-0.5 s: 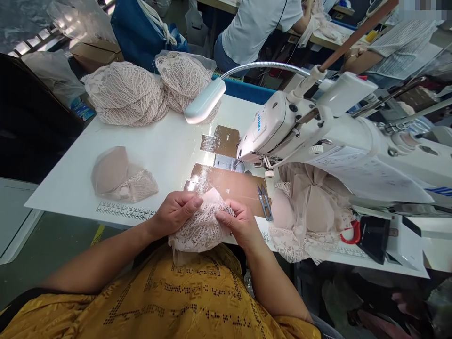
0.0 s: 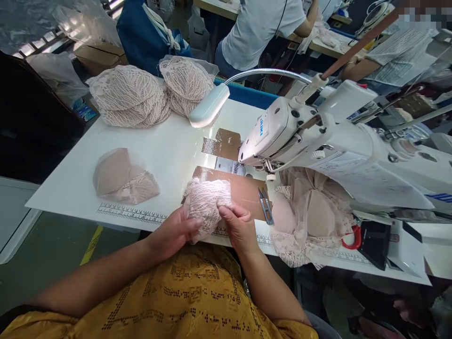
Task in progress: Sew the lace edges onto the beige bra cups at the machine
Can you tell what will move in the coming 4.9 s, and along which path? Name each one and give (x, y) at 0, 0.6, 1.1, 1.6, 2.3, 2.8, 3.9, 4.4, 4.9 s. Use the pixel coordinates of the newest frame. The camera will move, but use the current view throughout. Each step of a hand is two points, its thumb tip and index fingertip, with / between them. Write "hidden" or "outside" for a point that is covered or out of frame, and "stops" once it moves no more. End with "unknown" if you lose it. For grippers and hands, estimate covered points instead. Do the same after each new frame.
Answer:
beige lace bra cup: (206, 205) (204, 207) (208, 206) (211, 204) (197, 233) (198, 234) (203, 230) (208, 232) (215, 229)
left hand: (198, 217)/(211, 199) (184, 191)/(189, 187) (171, 185)/(182, 186) (205, 251)/(204, 252) (192, 235)/(196, 229) (195, 222)/(201, 217) (213, 208)/(210, 215) (220, 209)/(217, 214) (223, 205)/(217, 209)
right hand: (221, 209)/(218, 206) (230, 215)/(226, 214) (242, 210)/(236, 207) unknown

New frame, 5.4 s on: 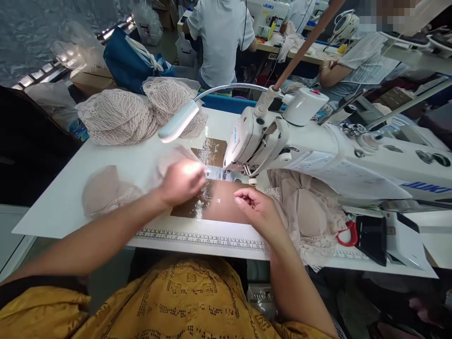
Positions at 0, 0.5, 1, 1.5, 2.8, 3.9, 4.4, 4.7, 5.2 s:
beige lace bra cup: (177, 164) (197, 188) (199, 180) (199, 176) (172, 184) (117, 181) (124, 183) stops
beige lace bra cup: (109, 192) (109, 192) (109, 192) (109, 192) (106, 209) (252, 222) (202, 220) (204, 242) (199, 234)
left hand: (200, 175)/(197, 181) (220, 194)/(219, 197) (221, 185)/(225, 182) (220, 181)/(226, 177) (75, 200)/(79, 201) (156, 223)/(157, 191) (172, 229)/(185, 232) (170, 246)/(186, 205) (179, 236)/(187, 214)
right hand: (238, 198)/(235, 198) (228, 197)/(220, 195) (231, 192)/(222, 184) (232, 194)/(222, 183) (222, 197)/(219, 188) (220, 247)/(216, 239) (216, 226)/(217, 220) (200, 237)/(202, 228) (222, 221)/(212, 225)

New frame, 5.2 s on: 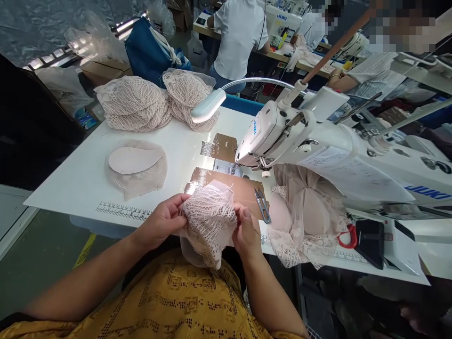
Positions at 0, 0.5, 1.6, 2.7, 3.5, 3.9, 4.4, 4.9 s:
beige lace bra cup: (209, 221) (208, 218) (202, 231) (207, 228) (209, 175) (210, 171) (212, 163) (211, 160)
left hand: (192, 220)/(199, 201) (208, 248)/(218, 235) (205, 219)/(203, 218) (212, 197)/(207, 205) (231, 194)/(223, 195) (231, 181)/(232, 180) (228, 176)/(235, 173) (225, 171)/(229, 162)
right hand: (236, 207)/(224, 213) (225, 204)/(227, 204) (212, 208)/(213, 214) (221, 198)/(221, 204) (235, 191)/(226, 189) (238, 188)/(229, 182) (241, 189)/(230, 176) (240, 186)/(231, 178)

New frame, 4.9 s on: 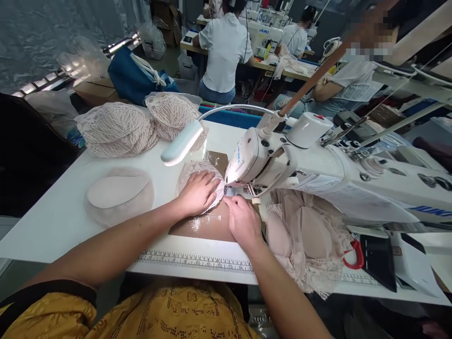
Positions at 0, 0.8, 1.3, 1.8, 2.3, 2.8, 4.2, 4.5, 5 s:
beige lace bra cup: (199, 184) (197, 227) (196, 223) (203, 233) (202, 225) (199, 208) (194, 209) stops
left hand: (216, 193)/(220, 183) (206, 203)/(206, 200) (199, 177)/(192, 175) (214, 221)/(223, 210) (215, 208)/(225, 197) (213, 212)/(220, 207) (214, 223)/(223, 221) (215, 223)/(226, 221) (212, 218)/(221, 213)
right hand: (233, 209)/(223, 198) (219, 216)/(215, 212) (220, 216)/(215, 213) (230, 211)/(224, 207) (231, 209)/(223, 199) (234, 209)/(225, 203) (234, 235)/(221, 226) (236, 231)/(224, 219) (235, 228)/(224, 221)

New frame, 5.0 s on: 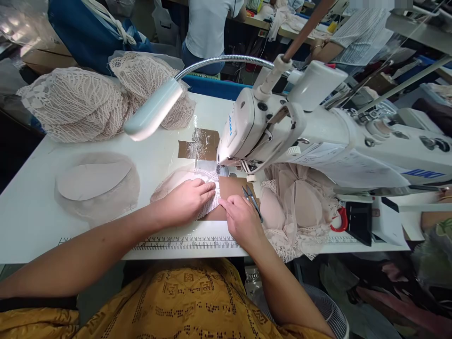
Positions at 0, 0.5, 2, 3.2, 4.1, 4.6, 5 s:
beige lace bra cup: (186, 190) (186, 179) (186, 162) (191, 186) (194, 169) (191, 166) (190, 165)
left hand: (206, 200)/(215, 193) (204, 190)/(217, 183) (202, 174)/(207, 169) (211, 186)/(217, 179) (212, 184)/(219, 177) (211, 182)/(215, 173) (208, 191)/(215, 187)
right hand: (230, 208)/(218, 201) (226, 200)/(216, 196) (227, 185)/(216, 177) (225, 185)/(216, 178) (226, 186)/(216, 181) (225, 185)/(216, 175) (224, 188)/(214, 180)

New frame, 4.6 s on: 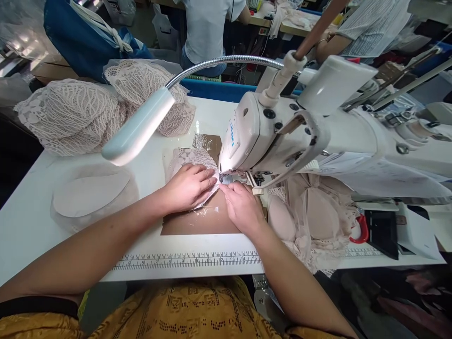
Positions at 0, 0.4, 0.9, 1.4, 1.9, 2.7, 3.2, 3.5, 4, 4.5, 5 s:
beige lace bra cup: (95, 197) (95, 197) (95, 197) (95, 197) (95, 197) (95, 197) (95, 197) (95, 197) (95, 197) (99, 202) (181, 267)
beige lace bra cup: (192, 175) (191, 174) (191, 177) (189, 176) (189, 175) (187, 175) (186, 170) (182, 166) (167, 164) stops
left hand: (213, 192)/(217, 182) (211, 203)/(218, 196) (214, 199)/(221, 188) (216, 197)/(219, 182) (214, 201)/(219, 196) (214, 209)/(215, 205) (212, 196)/(219, 189) (208, 184)/(215, 178) (195, 170)/(200, 163) (88, 187)/(67, 189) (175, 235)/(178, 222)
right hand: (229, 195)/(219, 184) (228, 198)/(217, 189) (230, 197)/(219, 187) (229, 195)/(220, 185) (229, 197)/(218, 191) (229, 198)/(219, 194) (229, 196)/(218, 184) (228, 196)/(218, 186) (226, 196)/(217, 188) (225, 197)/(218, 189) (230, 195)/(221, 189)

